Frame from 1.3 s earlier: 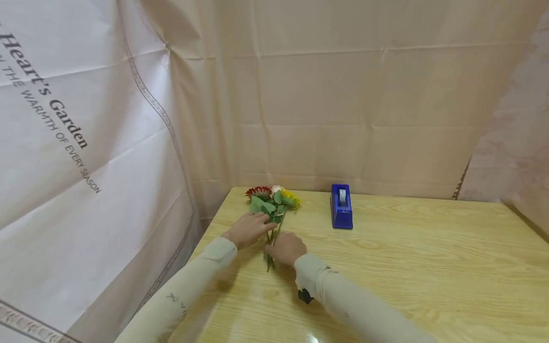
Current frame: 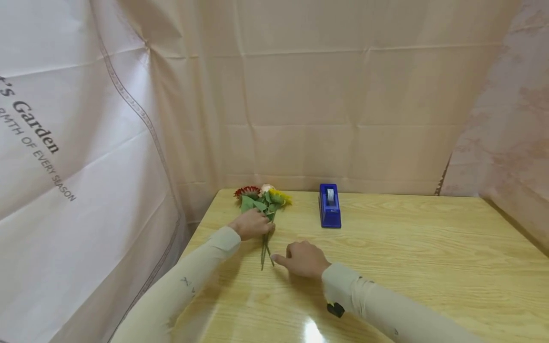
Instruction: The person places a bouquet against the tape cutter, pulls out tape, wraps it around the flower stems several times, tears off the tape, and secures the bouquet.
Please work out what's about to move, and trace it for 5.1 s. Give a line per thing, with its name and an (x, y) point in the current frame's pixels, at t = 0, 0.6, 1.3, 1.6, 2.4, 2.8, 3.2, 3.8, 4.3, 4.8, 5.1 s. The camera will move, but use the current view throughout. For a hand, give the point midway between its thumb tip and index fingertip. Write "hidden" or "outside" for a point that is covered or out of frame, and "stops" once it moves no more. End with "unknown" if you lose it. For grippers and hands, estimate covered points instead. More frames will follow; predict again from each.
bouquet of artificial flowers: (264, 208) (260, 212) (248, 215) (246, 221) (239, 232) (239, 239) (243, 243) (251, 247) (260, 250) (265, 252) (272, 253)
left hand: (267, 227) (267, 232) (265, 235) (270, 237) (273, 244) (279, 247) (280, 252) (289, 260) (297, 267) (305, 272) (312, 274)
right hand: (281, 262) (285, 264) (293, 254) (290, 264) (299, 258) (306, 260) (313, 262) (323, 271) (332, 274) (338, 276) (347, 277)

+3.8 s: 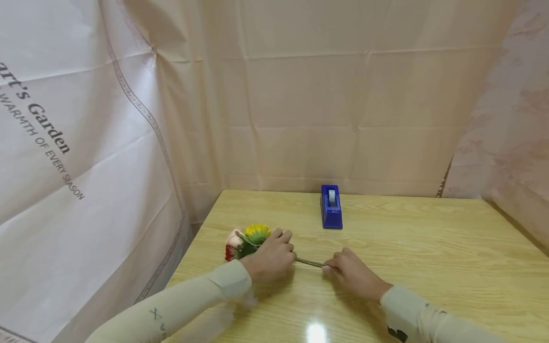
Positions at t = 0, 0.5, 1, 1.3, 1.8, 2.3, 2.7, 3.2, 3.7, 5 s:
bouquet of artificial flowers: (253, 247) (262, 249) (267, 252) (274, 253) (278, 254) (281, 254) (281, 256) (281, 256) (281, 255) (297, 271)
left hand: (291, 260) (298, 266) (306, 271) (313, 273) (325, 268) (326, 271) (326, 271) (326, 271) (330, 271) (329, 219)
right hand: (323, 270) (332, 274) (339, 276) (347, 276) (353, 276) (359, 280) (357, 277) (355, 274) (352, 273) (342, 211)

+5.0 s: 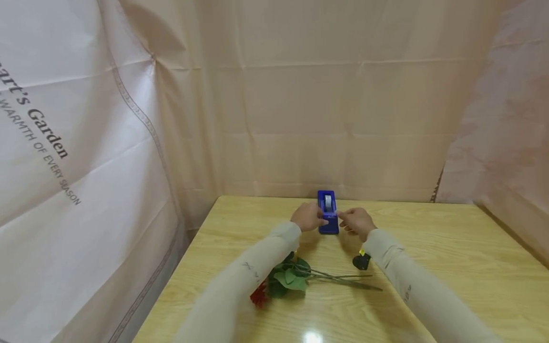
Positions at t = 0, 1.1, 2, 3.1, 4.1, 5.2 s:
strip of clear tape: hidden hidden (331, 218) (334, 241) (336, 250) (337, 255)
right hand: (338, 215) (332, 210) (336, 229) (340, 265) (346, 284) (349, 297)

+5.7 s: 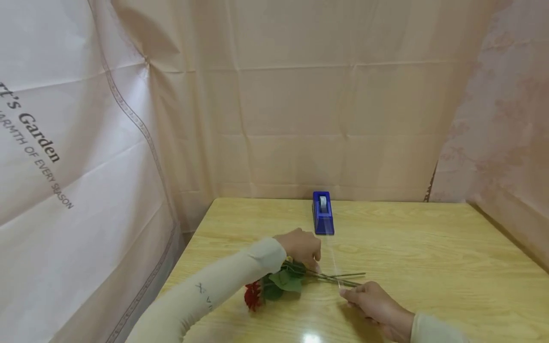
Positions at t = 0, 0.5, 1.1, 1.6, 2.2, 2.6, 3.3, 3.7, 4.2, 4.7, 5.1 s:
bouquet of artificial flowers: (287, 279) (277, 265) stops
strip of clear tape: (333, 258) (332, 259) (332, 260) (332, 267) (333, 275) (336, 278) (338, 279) (336, 278) (338, 279) (336, 281) (334, 282)
left hand: (318, 268) (314, 281) (319, 291) (322, 292) (323, 292) (326, 291) (326, 290) (334, 287) (338, 285) (334, 285) (329, 288)
right hand: (344, 299) (341, 299) (338, 299) (339, 298) (342, 288) (338, 289) (337, 289) (337, 284) stops

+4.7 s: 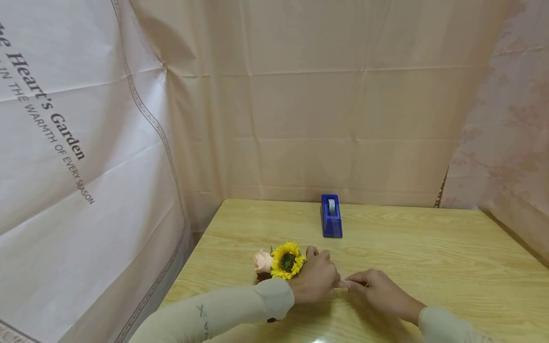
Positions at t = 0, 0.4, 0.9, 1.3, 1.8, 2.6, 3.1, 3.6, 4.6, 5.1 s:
strip of clear tape: (344, 283) (342, 284) (341, 279) (341, 280) (339, 279) (339, 279) (338, 279) (335, 275) stops
left hand: (343, 287) (337, 289) (333, 285) (336, 287) (336, 284) (335, 282) (337, 282) (330, 282) (332, 281) (329, 274)
right hand: (344, 286) (342, 285) (342, 281) (342, 280) (342, 281) (341, 280) (339, 281) (338, 278) stops

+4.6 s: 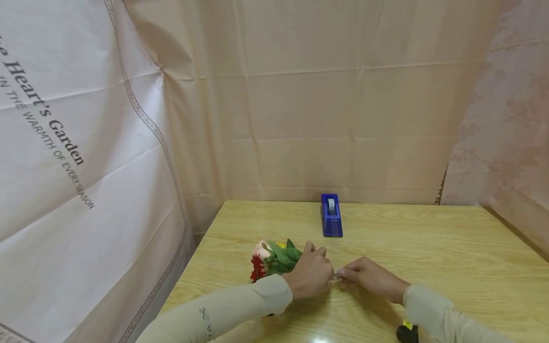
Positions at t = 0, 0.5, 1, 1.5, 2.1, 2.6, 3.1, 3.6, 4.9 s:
left hand: (333, 281) (329, 274) (330, 278) (330, 275) (332, 275) (331, 275) (330, 275) (333, 272) (333, 268)

